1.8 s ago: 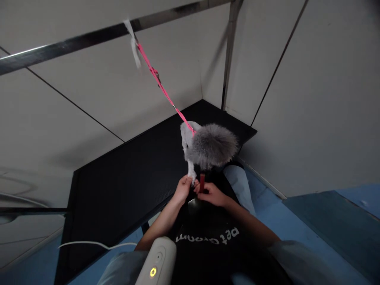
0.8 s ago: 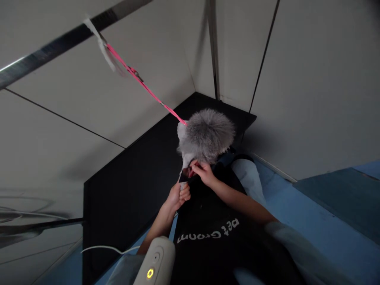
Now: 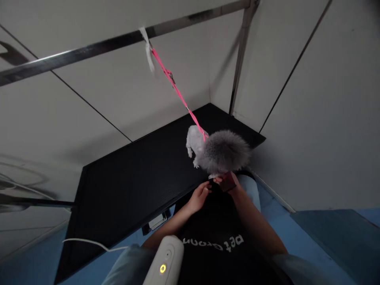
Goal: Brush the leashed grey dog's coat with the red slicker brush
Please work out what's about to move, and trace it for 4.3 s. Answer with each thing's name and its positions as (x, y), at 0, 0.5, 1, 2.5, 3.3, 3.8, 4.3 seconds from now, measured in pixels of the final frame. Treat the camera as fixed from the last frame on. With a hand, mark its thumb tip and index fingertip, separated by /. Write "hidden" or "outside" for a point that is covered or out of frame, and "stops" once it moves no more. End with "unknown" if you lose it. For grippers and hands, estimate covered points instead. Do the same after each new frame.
red slicker brush: (227, 181) (208, 190) (212, 196) (181, 189) (184, 179) (183, 176) (187, 177)
small grey dog: (213, 150) (205, 155) (203, 160) (172, 156) (167, 157) (164, 157) (163, 157)
left hand: (209, 187)/(209, 185) (208, 194)/(203, 197) (203, 197)/(201, 199) (176, 170)/(178, 174) unknown
right hand: (220, 169)/(222, 178) (210, 180)/(213, 180) (214, 185)/(216, 188) (175, 191)/(177, 191) (184, 176)/(186, 175) (184, 172)/(186, 171) (188, 171)/(190, 172)

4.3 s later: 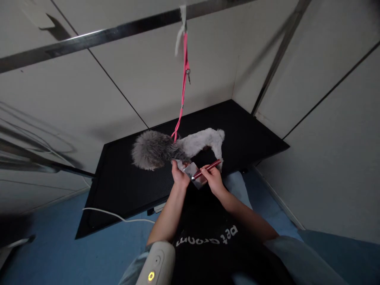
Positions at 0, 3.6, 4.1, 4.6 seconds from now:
red slicker brush: (200, 173) (216, 159) (221, 161) (206, 130)
small grey dog: (180, 149) (183, 150) (184, 149) (200, 145)
left hand: (173, 156)/(182, 163) (181, 163)/(186, 172) (187, 165)/(190, 172) unknown
right hand: (203, 167)/(203, 168) (214, 163)/(218, 163) (218, 162)/(220, 163) (199, 135)/(200, 137)

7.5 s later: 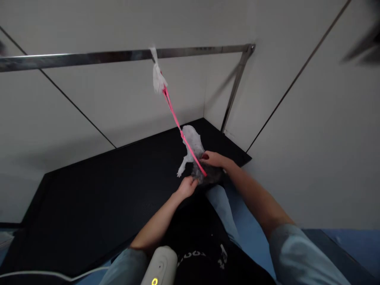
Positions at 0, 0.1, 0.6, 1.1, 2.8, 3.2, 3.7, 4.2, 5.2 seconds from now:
red slicker brush: (205, 158) (203, 159) (195, 168) (201, 206) (199, 176) (204, 168) (204, 169) (202, 176) (200, 166)
small grey dog: (197, 157) (196, 153) (193, 155) (194, 158) (193, 165) (195, 165) stops
pink grooming leash: (180, 131) (178, 129) (166, 113) stops
left hand: (201, 179)/(196, 185) (191, 169)/(192, 173) (175, 153)/(174, 152) (194, 175)/(191, 174) (193, 200)/(193, 196) (195, 197)/(195, 190) (199, 204)/(205, 193) (199, 206)/(208, 196) (202, 208)/(211, 194)
right hand: (199, 157)/(201, 157) (200, 162)/(201, 159) (192, 168)/(193, 171) (199, 199)/(196, 206) (199, 170)/(202, 171) (201, 168)/(204, 168) (203, 166)/(206, 166) (201, 170)/(204, 170) (198, 167)/(201, 166)

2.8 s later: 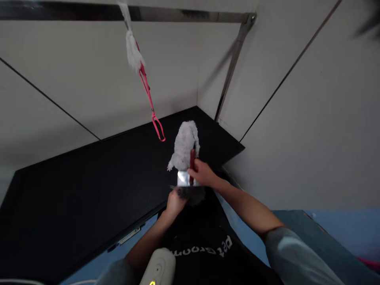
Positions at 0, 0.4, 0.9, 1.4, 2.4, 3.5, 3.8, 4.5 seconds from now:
red slicker brush: (192, 170) (197, 161) (197, 163) (194, 171) (192, 160) (187, 160) (187, 157) (192, 155)
left hand: (186, 194)/(186, 189) (188, 191)/(188, 184) (192, 198)/(198, 186) (192, 200)/(201, 189) (195, 202)/(205, 187) stops
right hand: (192, 164)/(194, 164) (194, 161)/(197, 161) (195, 159)/(199, 160) (194, 164)/(197, 164) (191, 161)/(193, 160) (184, 161)/(186, 159) (185, 158)/(188, 155) (189, 158)/(191, 155)

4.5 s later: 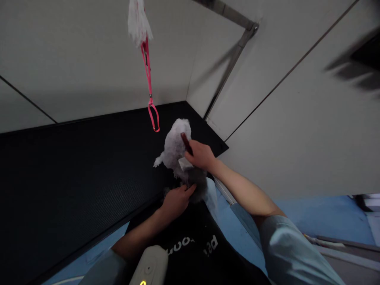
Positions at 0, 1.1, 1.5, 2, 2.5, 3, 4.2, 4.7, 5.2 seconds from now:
red slicker brush: (189, 152) (183, 153) (188, 149) (186, 148) (181, 166) (194, 143) (183, 152) (189, 163) (200, 159)
left hand: (185, 198)/(195, 186) (184, 196)/(195, 183) (184, 195)/(194, 183) (184, 198)/(194, 187) (183, 198)/(194, 187) (185, 199)/(195, 187) (192, 199)/(201, 188) (188, 200)/(199, 188) (169, 202)/(182, 193)
right hand: (185, 155)/(187, 152) (181, 152)/(183, 148) (183, 148)/(186, 146) (181, 151)/(183, 148) (180, 159)/(182, 154) (187, 146)/(190, 143) (178, 157)/(179, 152) (189, 153)/(192, 149) (194, 156)/(197, 154)

